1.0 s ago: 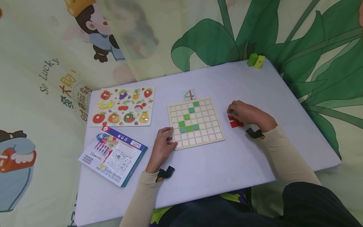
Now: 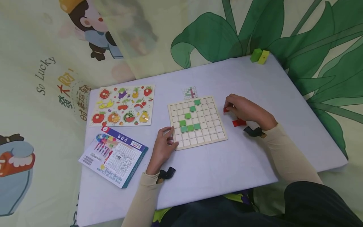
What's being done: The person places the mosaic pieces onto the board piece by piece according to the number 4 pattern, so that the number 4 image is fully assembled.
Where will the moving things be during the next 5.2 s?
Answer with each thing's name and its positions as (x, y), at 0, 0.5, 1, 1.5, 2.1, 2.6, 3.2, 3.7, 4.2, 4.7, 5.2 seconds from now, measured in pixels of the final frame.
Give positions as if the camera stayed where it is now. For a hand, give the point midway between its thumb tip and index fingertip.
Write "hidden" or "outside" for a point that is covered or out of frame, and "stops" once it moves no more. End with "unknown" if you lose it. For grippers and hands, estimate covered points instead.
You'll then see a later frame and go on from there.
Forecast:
red square mosaic tile: (226, 110) (200, 104) (198, 107) stops
red square mosaic tile: (236, 124) (236, 124) (236, 124) (236, 124) (236, 124) (236, 124) (235, 122) (221, 113) (201, 112) stops
right hand: (225, 111) (200, 105) (197, 107) (197, 108) (197, 110) (226, 104) (234, 125) (219, 116) (199, 115) stops

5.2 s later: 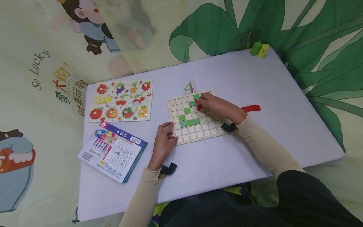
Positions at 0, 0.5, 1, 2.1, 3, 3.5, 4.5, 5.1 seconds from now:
red square mosaic tile: (242, 116) (242, 116) (242, 116) (203, 110) (200, 113) stops
right hand: (200, 109) (239, 110) (241, 118) (203, 113) (199, 115) (199, 116) (226, 100) (245, 108)

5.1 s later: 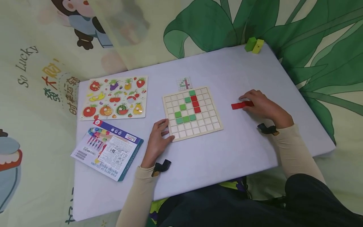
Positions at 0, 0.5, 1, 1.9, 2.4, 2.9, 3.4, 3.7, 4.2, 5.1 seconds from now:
red square mosaic tile: (234, 107) (234, 106) (227, 105) (199, 115) stops
red square mosaic tile: (240, 105) (240, 105) (240, 105) (240, 105) (240, 105) (240, 105) (240, 105) (235, 106) (208, 115) (200, 122)
right hand: (241, 104) (236, 107) (226, 107) (197, 118) (198, 119) (205, 113) (238, 107) (233, 107) (206, 119) (198, 126)

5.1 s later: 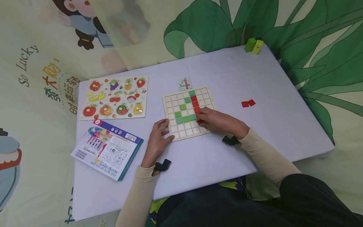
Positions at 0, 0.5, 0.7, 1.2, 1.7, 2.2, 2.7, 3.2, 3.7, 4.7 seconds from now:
red square mosaic tile: (245, 104) (245, 104) (245, 104) (244, 103) (223, 107) (203, 126) stops
right hand: (198, 126) (232, 102) (243, 104) (243, 105) (222, 110) (201, 128) (201, 132) (201, 133) (204, 119) (244, 99)

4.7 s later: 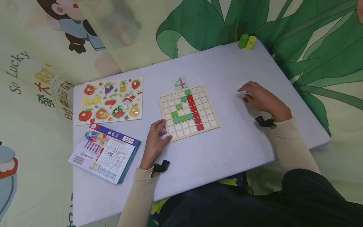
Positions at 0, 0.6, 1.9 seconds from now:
red square mosaic tile: (246, 99) (244, 98) (201, 112)
right hand: (239, 96) (245, 99) (201, 114)

